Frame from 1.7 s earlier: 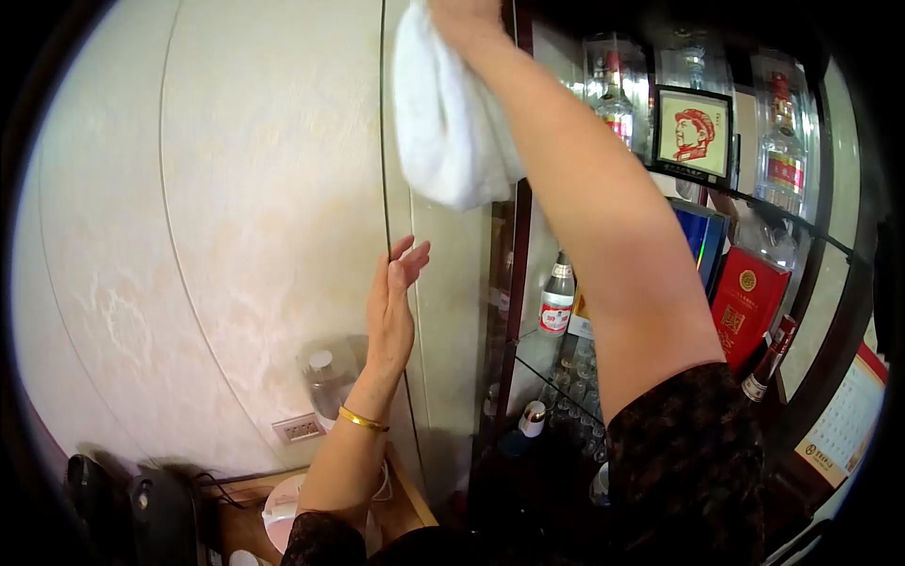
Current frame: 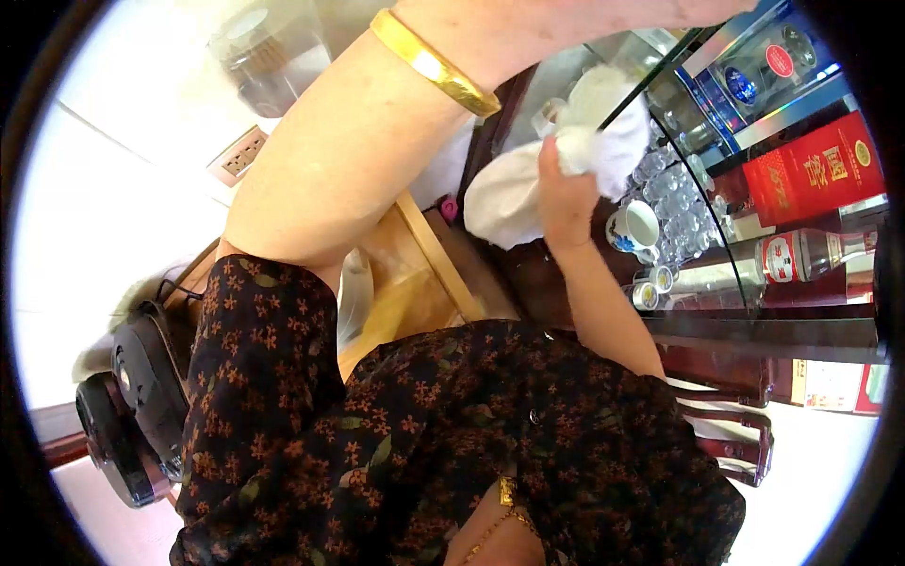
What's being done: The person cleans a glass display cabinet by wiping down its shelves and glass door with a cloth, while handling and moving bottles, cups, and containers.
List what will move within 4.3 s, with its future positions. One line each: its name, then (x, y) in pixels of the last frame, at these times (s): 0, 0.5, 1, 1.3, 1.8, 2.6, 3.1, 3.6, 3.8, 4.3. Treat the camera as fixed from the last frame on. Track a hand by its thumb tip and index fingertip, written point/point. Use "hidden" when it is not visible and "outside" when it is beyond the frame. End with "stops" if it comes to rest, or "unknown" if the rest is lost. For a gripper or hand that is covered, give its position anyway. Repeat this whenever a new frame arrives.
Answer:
white cloth: (544, 170) (562, 217) (571, 242) (563, 248) (548, 244) (575, 264) (547, 213) (563, 230) (564, 226) (564, 222)
glass cabinet door: (552, 99) (511, 93) (486, 91) (448, 62) (435, 114) stops

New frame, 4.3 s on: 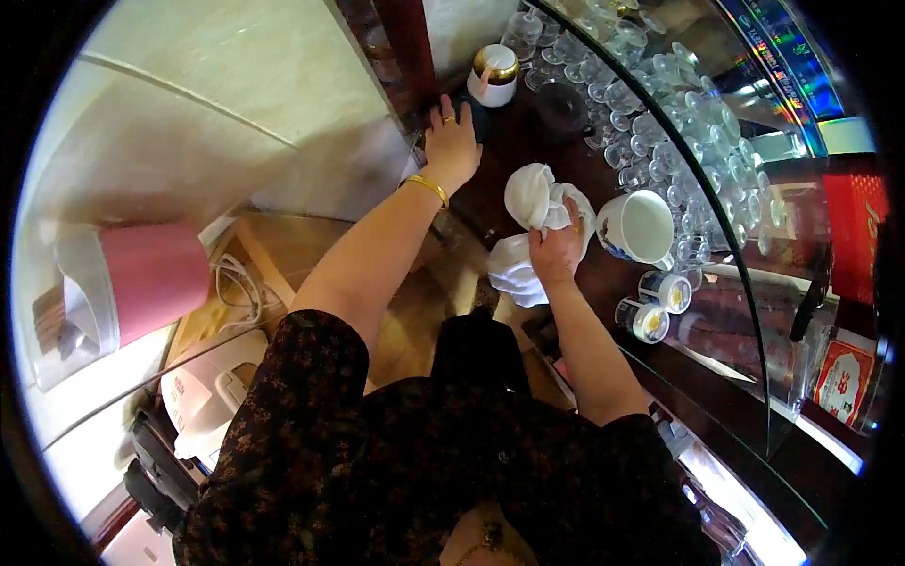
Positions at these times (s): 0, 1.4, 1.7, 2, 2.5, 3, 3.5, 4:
white cloth: (534, 226) (536, 225) (529, 225) (512, 216) (450, 138) (472, 156) (552, 265) (555, 260)
dark round container: (471, 122) (475, 134) (464, 140) (455, 164) (446, 203) (445, 188) (482, 121) (471, 123)
left hand: (474, 147)/(463, 105) (479, 159)/(481, 111) (476, 171)/(486, 126) (469, 190)/(461, 143) (470, 230)/(448, 178) (465, 212)/(449, 163) (500, 140)/(481, 92) (486, 142)/(466, 93)
right hand: (535, 230)/(547, 198) (532, 230)/(546, 195) (516, 223)/(534, 187) (506, 195)/(507, 162) (445, 130)/(453, 105) (461, 164)/(460, 134) (543, 275)/(558, 245) (543, 272)/(557, 242)

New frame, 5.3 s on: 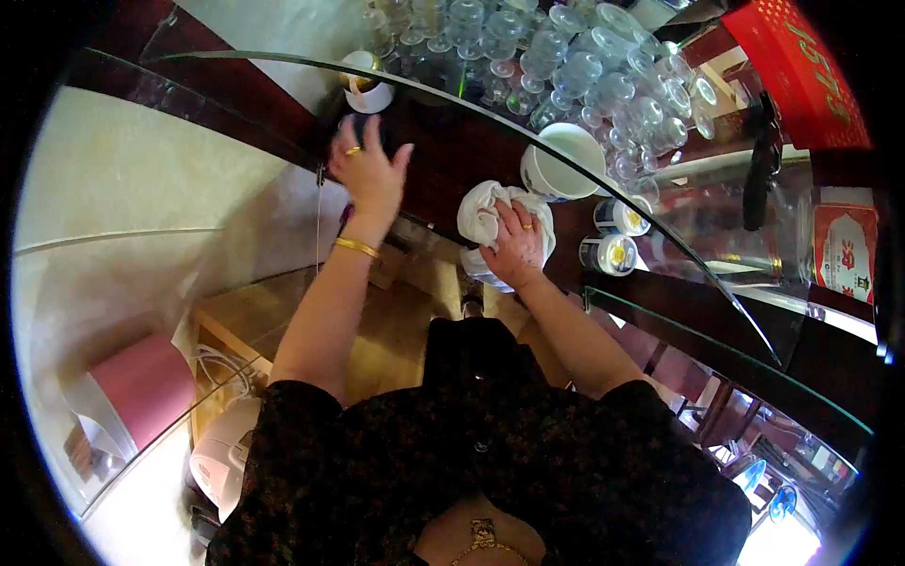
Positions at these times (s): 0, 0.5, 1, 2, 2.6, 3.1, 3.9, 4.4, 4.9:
white cloth: (495, 226) (506, 242) (507, 237) (500, 210) (515, 218) (532, 230) (506, 271) (508, 275) (521, 260)
white mug with blue pattern: (563, 163) (567, 161) (504, 158) (399, 169) (401, 166) (402, 165) (541, 160) (553, 150) (553, 152)
left hand: (405, 145)/(375, 118) (552, 163)/(531, 137) (476, 173)/(478, 137) (382, 192)/(376, 166) (383, 185)/(375, 165) (384, 185)/(377, 163) (519, 162)/(521, 149) (538, 150)/(530, 139) (470, 173)/(457, 156)
right hand: (485, 248)/(486, 211) (481, 246)/(488, 219) (484, 246)/(489, 210) (501, 179)/(513, 147) (521, 191)/(543, 159) (530, 204)/(546, 169) (494, 288)/(493, 260) (497, 292)/(494, 263) (527, 262)/(544, 231)

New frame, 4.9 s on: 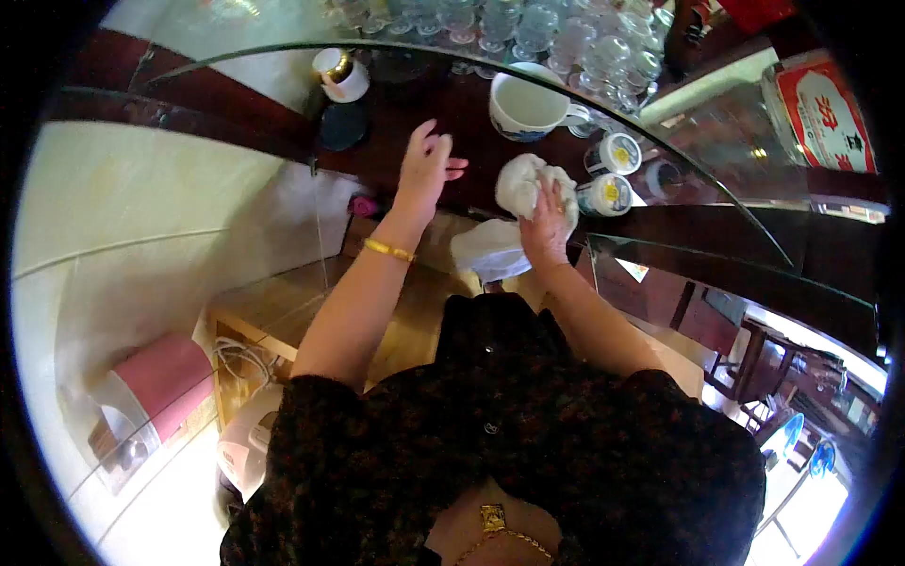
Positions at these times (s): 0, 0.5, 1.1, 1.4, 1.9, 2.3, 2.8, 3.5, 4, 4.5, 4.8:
white cloth: (516, 215) (446, 175) (479, 249) (439, 225) (502, 285) (492, 309) (516, 355) (678, 486) (573, 512) (547, 480) (650, 507)
glass cabinet door: (721, 325) (721, 325) (721, 325) (721, 325) (721, 325) (721, 325) (721, 325) (760, 317) (748, 301) (645, 183) (606, 59)
left hand: (444, 134)/(433, 123) (363, 219)/(356, 199) (357, 225)/(348, 203) (363, 224)/(363, 205) (408, 219)/(411, 210) (494, 310)/(506, 282) (510, 365)/(529, 329) (799, 458)/(833, 439) (583, 509)/(597, 490) (545, 495)/(536, 472) (501, 472)/(505, 436)
right hand: (523, 217)/(534, 183) (400, 185)/(390, 151) (450, 253)/(430, 238) (435, 232)/(429, 221) (499, 263)/(510, 234) (503, 321)/(517, 279) (549, 395)/(562, 357) (691, 472)/(705, 450) (622, 494)/(658, 481) (521, 505)/(539, 452) (654, 514)/(686, 485)

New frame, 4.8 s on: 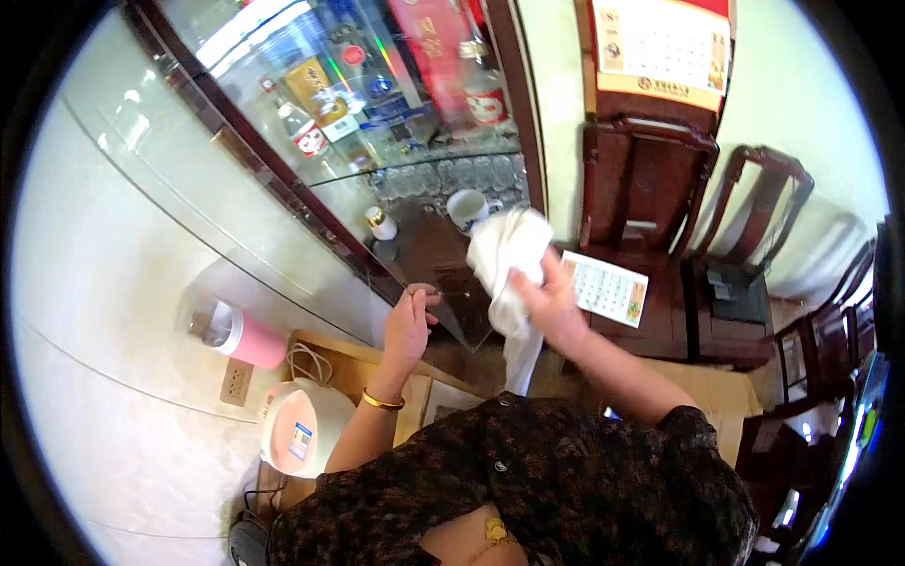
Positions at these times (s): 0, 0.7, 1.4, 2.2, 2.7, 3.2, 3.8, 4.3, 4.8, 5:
white cloth: (509, 276) (381, 199) (462, 144) outside outside outside outside outside outside outside
glass cabinet door: (424, 156) (421, 108) (411, 18) (417, 20) (416, 19) (414, 20) (417, 24) (417, 17) stops
left hand: (419, 291)/(429, 291) (389, 258)/(403, 263) (388, 227)/(398, 233) (393, 258)/(401, 263) (390, 246)/(398, 253) (389, 247)/(397, 252) (389, 246)/(396, 252) (394, 254)/(400, 258) (390, 245)/(392, 251) (390, 249)/(394, 253)
right hand: (510, 274)/(512, 242) (387, 209)/(367, 213) (467, 107)/(437, 86) unknown

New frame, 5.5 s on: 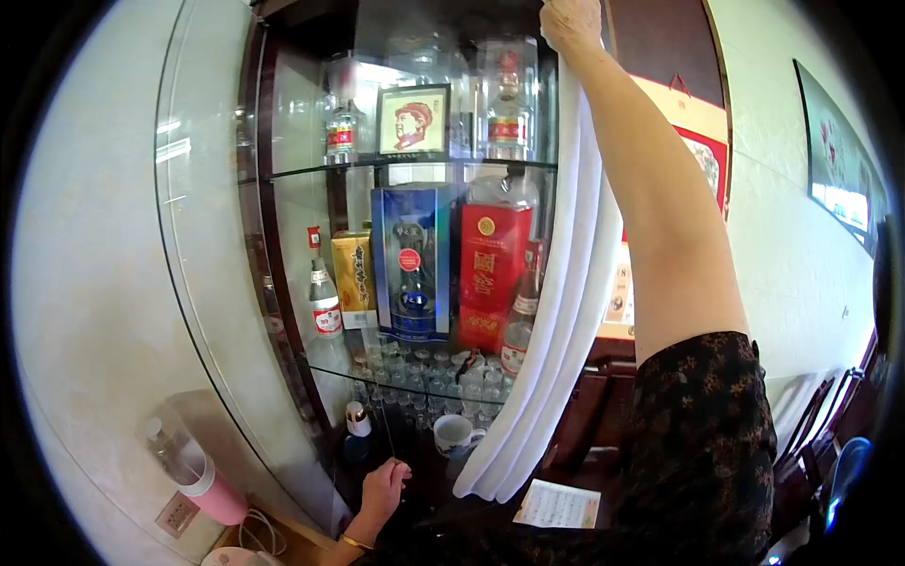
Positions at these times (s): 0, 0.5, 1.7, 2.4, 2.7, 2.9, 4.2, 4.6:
white cloth: (573, 255) (563, 356) (315, 371) (583, 261) (555, 255) (559, 248) (610, 222) (661, 281)
glass cabinet door: (460, 248) (462, 269) (605, 251) (675, 257) (688, 234) (694, 237) (690, 237) (704, 263)
left hand: (402, 466)/(404, 472) (403, 473)/(407, 479) (257, 327)/(262, 285) (664, 75)/(627, 16) (575, 51)/(566, 33) (569, 43)/(571, 31) outside (747, 106)/(762, 60)
right hand: outside (552, 289)/(558, 276) (515, 440)/(613, 309) (672, 404)/(723, 343) (686, 401)/(736, 342) (686, 405)/(739, 343) (677, 411)/(726, 350) (699, 400)/(744, 341)

